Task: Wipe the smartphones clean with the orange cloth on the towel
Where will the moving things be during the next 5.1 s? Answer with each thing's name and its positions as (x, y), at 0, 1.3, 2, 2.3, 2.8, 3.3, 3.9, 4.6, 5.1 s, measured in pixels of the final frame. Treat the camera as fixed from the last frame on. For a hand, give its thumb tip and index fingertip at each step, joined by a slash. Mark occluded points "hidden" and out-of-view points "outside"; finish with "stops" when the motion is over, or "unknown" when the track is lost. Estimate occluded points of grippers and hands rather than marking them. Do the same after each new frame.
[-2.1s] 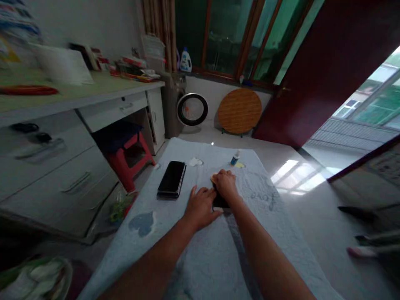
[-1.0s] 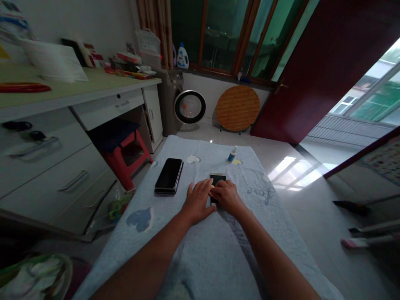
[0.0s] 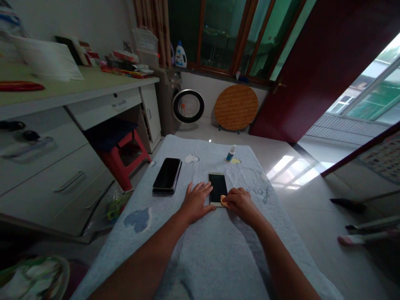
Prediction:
orange cloth: (223, 200) (218, 174) (220, 174) (222, 173) (216, 172) (213, 172) (225, 189) (228, 217) (220, 206)
right hand: (224, 201)/(222, 203) (218, 174)/(217, 176) (222, 173)/(220, 174) (223, 173)/(222, 172) (217, 170)/(217, 171) (214, 170)/(214, 172) (228, 187)/(228, 190) (230, 213)/(226, 211) (222, 205)/(222, 207)

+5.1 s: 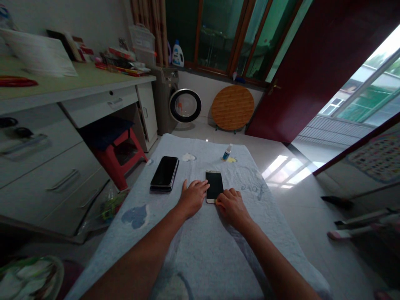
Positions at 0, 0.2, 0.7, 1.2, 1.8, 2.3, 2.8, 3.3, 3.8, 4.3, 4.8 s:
orange cloth: (217, 203) (209, 201) (213, 200) (220, 195) (209, 170) (205, 174) (203, 195) (204, 178) (207, 169) (223, 173) (226, 196)
left hand: (204, 194)/(211, 186) (205, 193)/(211, 186) (208, 198)/(211, 186) (212, 202)/(212, 188) (214, 204)/(214, 206) (212, 207)/(216, 198) (214, 213)/(217, 203) (215, 215)/(221, 201) (216, 203)/(218, 202) stops
right hand: (219, 202)/(219, 203) (211, 201)/(211, 202) (214, 203)/(215, 202) (222, 196)/(219, 197) (211, 170)/(210, 170) (206, 173)/(204, 175) (207, 199)/(206, 200) (206, 178)/(203, 179) (208, 168)/(205, 169) (225, 173)/(222, 173) (227, 195)/(226, 199)

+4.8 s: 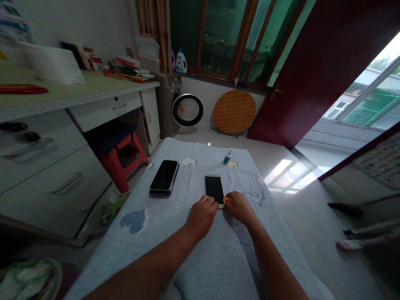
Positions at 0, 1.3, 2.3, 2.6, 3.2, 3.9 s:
orange cloth: (226, 201) (228, 208) (223, 211) (223, 205) (215, 197) (216, 208)
left hand: (215, 209)/(217, 209) (217, 211)/(209, 192) (209, 195)/(211, 187) (206, 196)/(209, 187) (207, 205)/(206, 193) (210, 206)/(204, 192)
right hand: (227, 200)/(225, 205) (224, 201)/(222, 191) (221, 206)/(213, 190) (223, 197)/(222, 194) (217, 199)/(212, 198) (217, 210)/(213, 207)

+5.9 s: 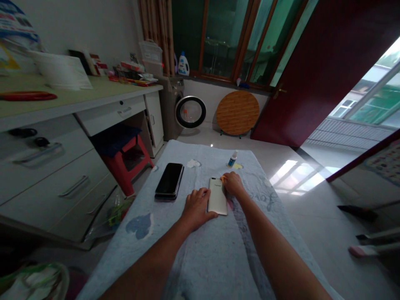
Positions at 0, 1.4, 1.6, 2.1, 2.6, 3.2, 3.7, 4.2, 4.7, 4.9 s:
orange cloth: (223, 179) (210, 178) (218, 178) (219, 184) (222, 194) (227, 183) (230, 213) (226, 183) (216, 177) (212, 177)
right hand: (224, 178)/(224, 180) (208, 177)/(210, 178) (219, 176)/(219, 178) (219, 184)/(217, 185) (223, 195)/(221, 195) (228, 181)/(229, 184) (233, 213)/(231, 216) (228, 183)/(229, 186) (216, 176)/(216, 177) (214, 177)/(211, 176)

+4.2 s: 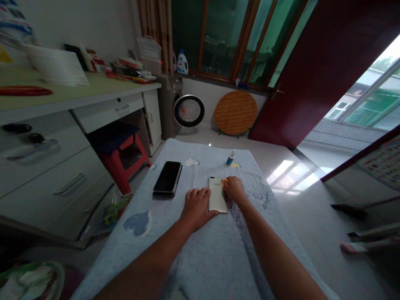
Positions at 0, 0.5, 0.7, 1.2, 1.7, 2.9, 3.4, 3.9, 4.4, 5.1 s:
orange cloth: (224, 182) (214, 176) (210, 176) (208, 190) (207, 178) (211, 197) (220, 180) (210, 182) (222, 178) (222, 207)
left hand: (218, 212)/(213, 192) (218, 212)/(213, 192) (218, 212)/(212, 192) (219, 212)/(215, 195) (218, 213)/(216, 201) (218, 211)/(215, 202) (219, 212)/(216, 206) stops
right hand: (226, 181)/(226, 184) (214, 175)/(214, 176) (212, 175)/(209, 175) (208, 191)/(207, 190) (210, 177)/(207, 177) (213, 198)/(206, 197) (222, 181)/(218, 179) (211, 184)/(208, 183) (223, 178)/(221, 177) (224, 211)/(220, 206)

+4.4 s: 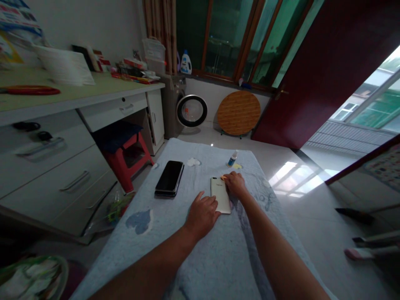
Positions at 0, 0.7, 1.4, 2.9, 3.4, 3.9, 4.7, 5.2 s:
orange cloth: (224, 178) (223, 207) (217, 183) (228, 198) (232, 216) (216, 210) (211, 210) (227, 210)
left hand: (220, 213)/(219, 206) (219, 212)/(219, 207) (218, 213)/(218, 206) (213, 205)/(218, 204) (213, 206)/(219, 202) (212, 203)/(218, 201) (212, 203)/(220, 200) (213, 211)/(218, 201)
right hand: (225, 178)/(223, 178) (226, 212)/(221, 207) (219, 186)/(215, 184) (230, 199)/(228, 201) (233, 217)/(229, 218) (219, 211)/(216, 213) (214, 210)/(212, 207) (232, 212)/(228, 211)

